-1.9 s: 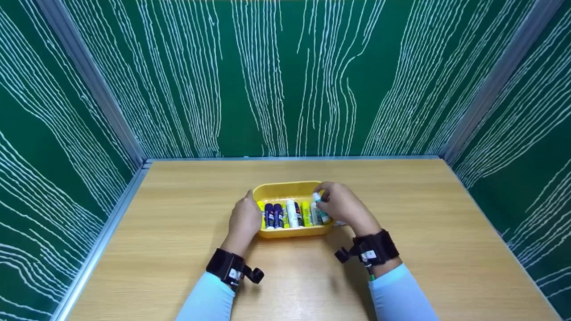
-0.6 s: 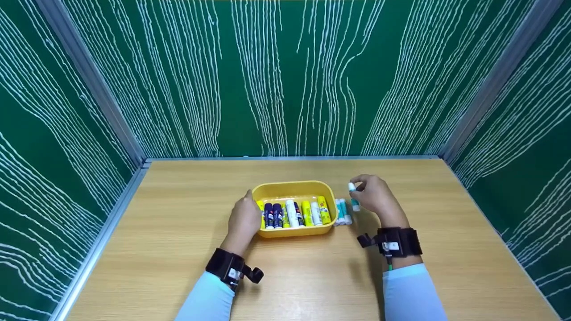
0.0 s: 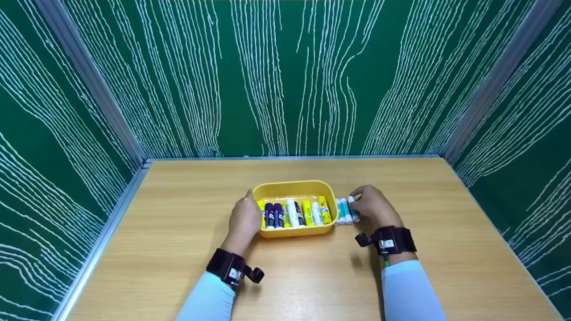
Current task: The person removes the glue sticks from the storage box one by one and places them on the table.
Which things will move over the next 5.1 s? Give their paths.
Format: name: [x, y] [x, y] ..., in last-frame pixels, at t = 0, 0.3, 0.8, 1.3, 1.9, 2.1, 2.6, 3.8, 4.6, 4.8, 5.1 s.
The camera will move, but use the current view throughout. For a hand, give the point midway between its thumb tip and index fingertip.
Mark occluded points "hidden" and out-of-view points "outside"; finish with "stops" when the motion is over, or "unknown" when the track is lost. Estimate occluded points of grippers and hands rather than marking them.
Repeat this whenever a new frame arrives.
right hand: [361, 199] [361, 201] [361, 201] [362, 200] [363, 201] [362, 201] [361, 202] [329, 185] [301, 203] stops

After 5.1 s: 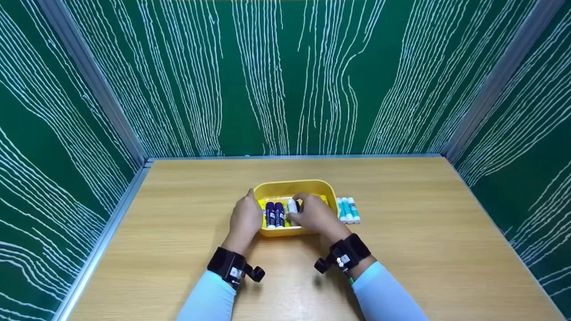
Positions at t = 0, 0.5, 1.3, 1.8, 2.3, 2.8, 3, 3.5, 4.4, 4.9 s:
large white glue stick: [293, 211] [293, 211] [295, 208] [308, 196] [332, 184] [353, 182] [361, 188] [369, 199] [361, 207] [361, 207]
right hand: [301, 205] [301, 206] [304, 199] [317, 185] [342, 173] [363, 172] [370, 176] [376, 189] [369, 198] [369, 197]

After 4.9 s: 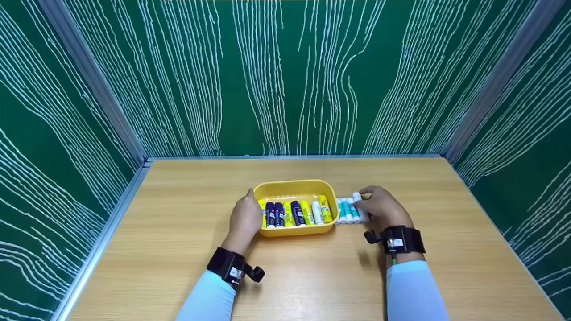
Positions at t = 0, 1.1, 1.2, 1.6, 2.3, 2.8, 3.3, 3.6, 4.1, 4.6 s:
yellow glue stick: [306, 213] [306, 213] [306, 213] [306, 213] [304, 207] [304, 208] [303, 208] [303, 208] [305, 208] [315, 201]
right hand: [369, 197] [331, 187] [323, 191] [310, 200] [312, 203] [311, 204] [310, 204] [310, 205] [312, 199] [322, 189]

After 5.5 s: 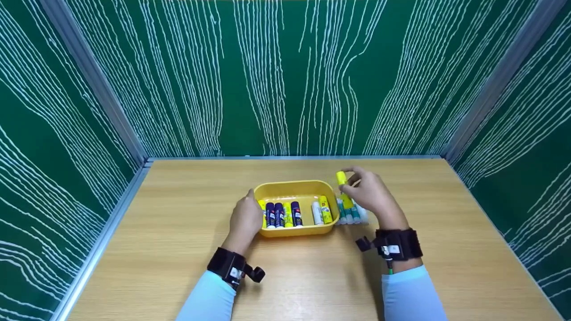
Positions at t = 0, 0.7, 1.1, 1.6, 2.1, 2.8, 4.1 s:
yellow glue stick: [344, 190] [366, 192] [370, 198] [371, 205] [369, 207] [369, 208] hidden
right hand: [352, 178] [375, 179] [380, 185] [380, 193] [378, 197] [378, 197] [344, 186]

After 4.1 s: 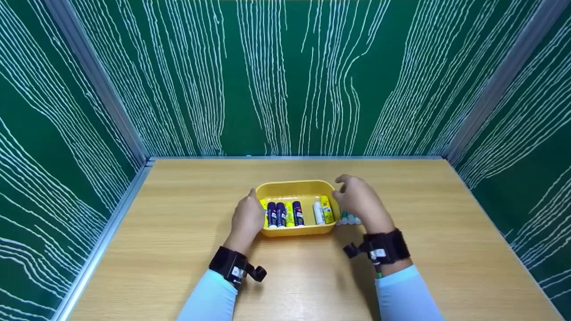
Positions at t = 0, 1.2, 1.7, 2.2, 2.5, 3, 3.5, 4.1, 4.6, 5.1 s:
small white glue stick: [319, 213] [310, 213] [307, 210] [307, 210] [307, 209] [308, 207] [330, 194] [363, 183] [377, 192] [380, 202]
right hand: [346, 186] [321, 205] [314, 205] [314, 206] [313, 206] [315, 196] [337, 180] [370, 172] [384, 178] [388, 187]

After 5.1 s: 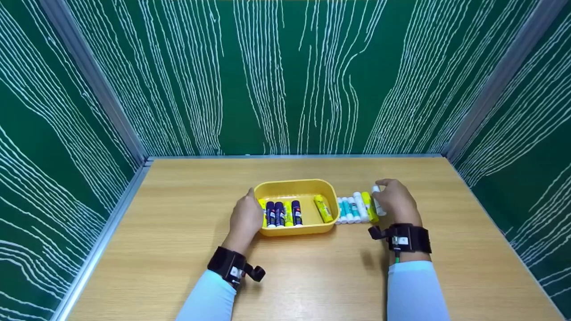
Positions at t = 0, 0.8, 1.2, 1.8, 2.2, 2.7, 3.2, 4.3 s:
right hand: [387, 186] [387, 197] [387, 198] [387, 193] [388, 193] [386, 182] [338, 181] [324, 199]

